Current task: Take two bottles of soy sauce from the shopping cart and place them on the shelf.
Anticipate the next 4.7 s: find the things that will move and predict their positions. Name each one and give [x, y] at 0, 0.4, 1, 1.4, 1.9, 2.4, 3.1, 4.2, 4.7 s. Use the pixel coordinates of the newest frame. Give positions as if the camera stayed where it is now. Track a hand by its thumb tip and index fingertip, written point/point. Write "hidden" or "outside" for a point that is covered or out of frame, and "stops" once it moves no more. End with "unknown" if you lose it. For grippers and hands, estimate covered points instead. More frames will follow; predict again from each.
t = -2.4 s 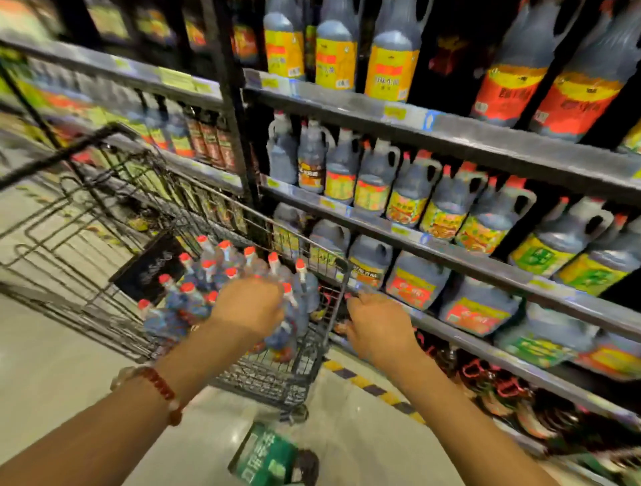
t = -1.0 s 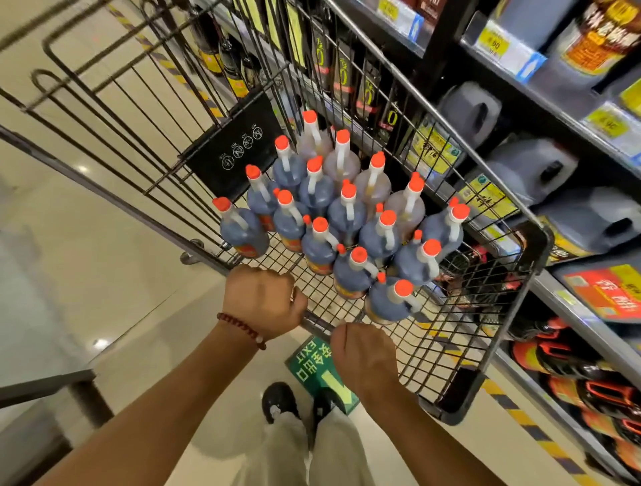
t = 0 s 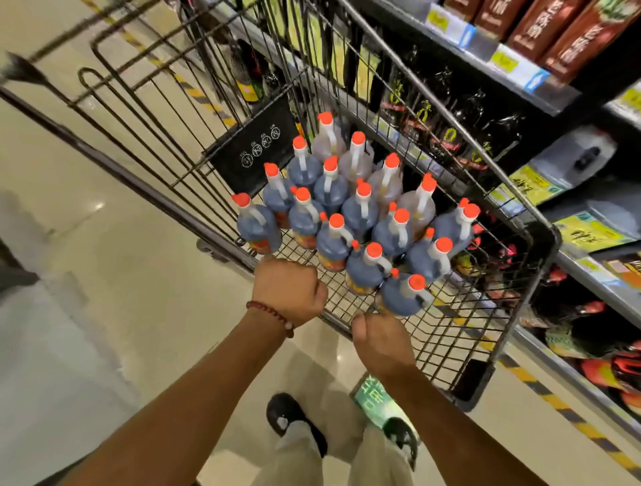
black wire shopping cart: [301, 205] [235, 147] [155, 47] [91, 2] outside outside outside outside outside
red-capped soy sauce jug: [278, 195] [278, 195] [278, 195] [278, 195] [278, 195] [278, 195] [278, 195] outside [93, 6]
left hand: [316, 284]/[295, 296] [258, 229]/[237, 246] [184, 138]/[164, 155] [128, 95]/[109, 109] [82, 44]/[69, 60] [66, 12]/[50, 25] [53, 0]/outside unknown
right hand: [363, 323]/[361, 324] [304, 272]/[310, 288] [235, 175]/[239, 179] [181, 142]/[178, 140] [101, 63]/[115, 87] [116, 75]/[114, 65] [78, 9]/[92, 26] [91, 2]/[94, 6] [94, 6]/[98, 12]

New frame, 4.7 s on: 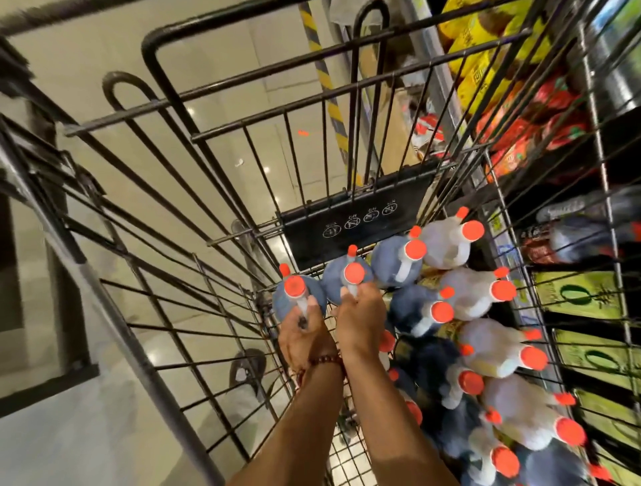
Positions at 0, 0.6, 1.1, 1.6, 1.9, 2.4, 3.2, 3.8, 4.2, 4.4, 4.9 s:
red-capped soy sauce jug: hidden [297, 272] [448, 241] hidden hidden hidden hidden hidden hidden hidden hidden
red-capped soy sauce jug: [346, 278] [366, 264] [638, 395] hidden hidden hidden hidden hidden hidden hidden hidden
right hand: [349, 289]/[349, 288] [381, 284]/[379, 302] unknown

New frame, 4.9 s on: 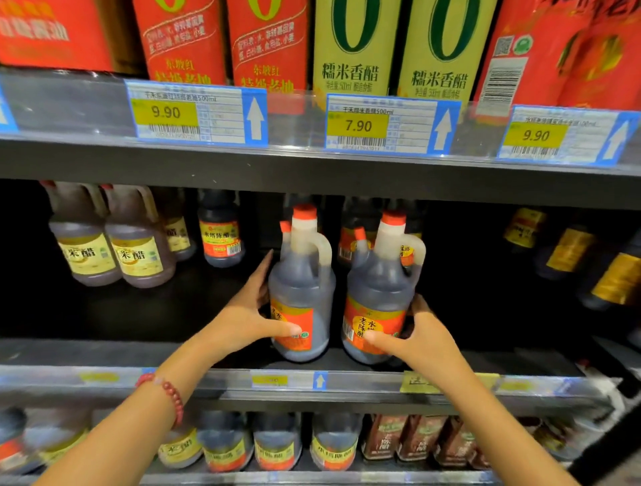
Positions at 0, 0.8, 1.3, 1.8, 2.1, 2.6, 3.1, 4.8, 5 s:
red-capped soy sauce jug: [301, 296] [306, 284] [303, 272] [298, 256] [304, 251] [304, 229] stops
red-capped soy sauce jug: [379, 296] [374, 292] [369, 273] [359, 255] stops
left hand: [299, 330]/[281, 254] [308, 335]/[295, 314] [336, 330]/[327, 332] [323, 319]/[321, 291] [309, 323]/[308, 303] [239, 369]/[233, 349] outside outside outside
right hand: [361, 334]/[388, 297] [380, 337]/[392, 342] [359, 346]/[368, 342] [336, 335]/[343, 297] [328, 333]/[336, 310] [262, 392]/[275, 378] outside outside outside

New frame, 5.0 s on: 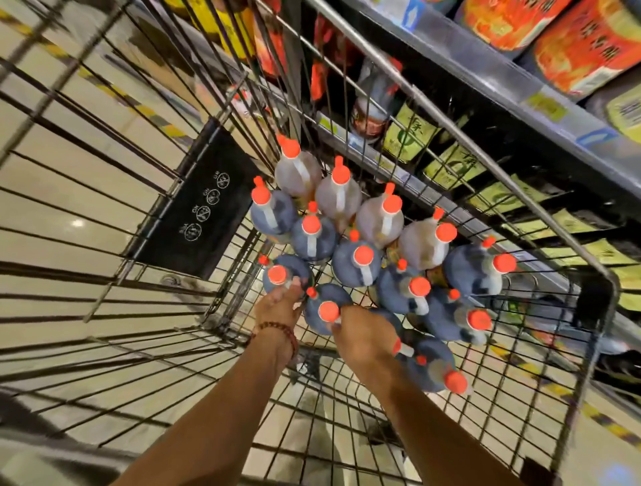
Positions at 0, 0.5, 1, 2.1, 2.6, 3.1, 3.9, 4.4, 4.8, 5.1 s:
red-capped soy sauce jug: [286, 276] [243, 279] [389, 333] hidden hidden hidden hidden hidden hidden hidden
red-capped soy sauce jug: [327, 308] [317, 331] hidden hidden hidden hidden hidden hidden hidden hidden
left hand: [300, 282]/[305, 287] [261, 257]/[257, 273] unknown
right hand: [344, 315]/[343, 317] [317, 312]/[350, 338] unknown

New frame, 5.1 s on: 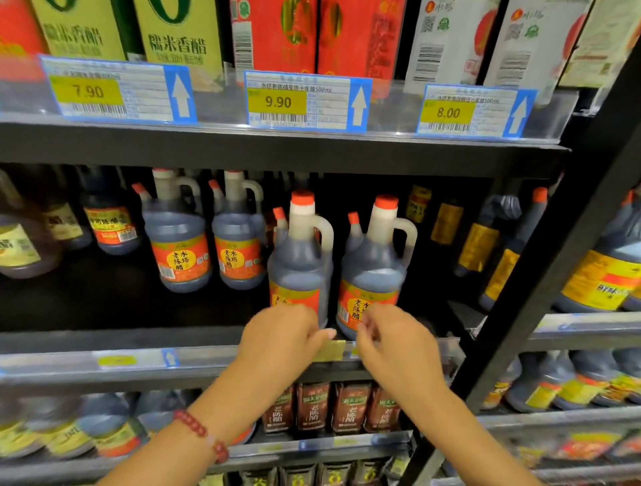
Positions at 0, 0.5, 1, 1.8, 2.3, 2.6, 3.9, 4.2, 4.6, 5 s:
red-capped soy sauce jug: [299, 273] [302, 258] [300, 240] [312, 232] stops
red-capped soy sauce jug: [372, 276] [370, 261] [367, 243] stops
left hand: [337, 320]/[307, 339] [341, 309]/[323, 306] [335, 305]/[317, 303] [187, 351]/[178, 338] outside outside outside outside outside outside
right hand: [361, 322]/[369, 333] [345, 322]/[354, 314] [335, 311]/[348, 298] [206, 344]/[227, 340] outside outside outside outside outside outside

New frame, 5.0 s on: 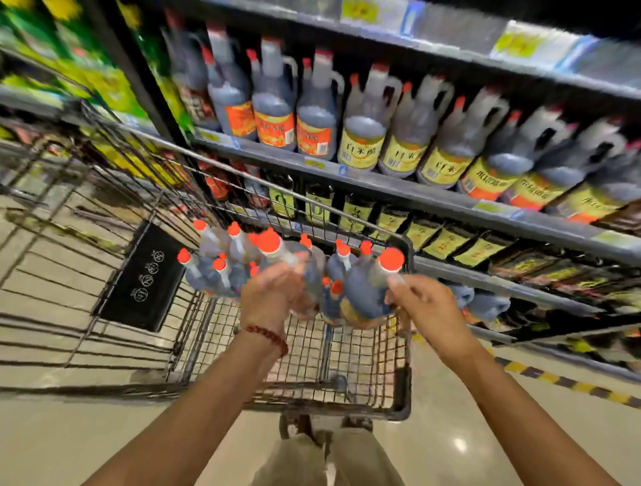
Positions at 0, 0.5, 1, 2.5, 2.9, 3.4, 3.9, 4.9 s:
red-capped soy sauce jug: [293, 273] [505, 253] outside outside outside outside outside outside
red-capped soy sauce jug: [369, 291] outside outside outside outside outside outside outside
left hand: [301, 273]/[309, 272] [538, 161]/[524, 199] unknown
right hand: [387, 273]/[385, 303] outside unknown

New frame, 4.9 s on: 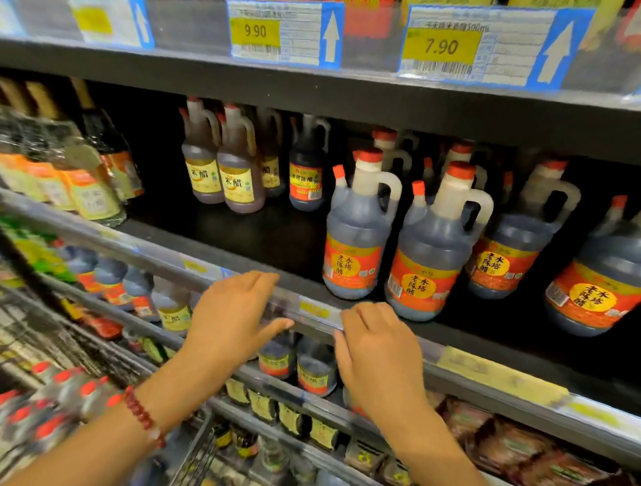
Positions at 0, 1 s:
left hand: [290, 330]/[273, 283] outside
right hand: [340, 335]/[350, 337] [56, 457]/[66, 441]

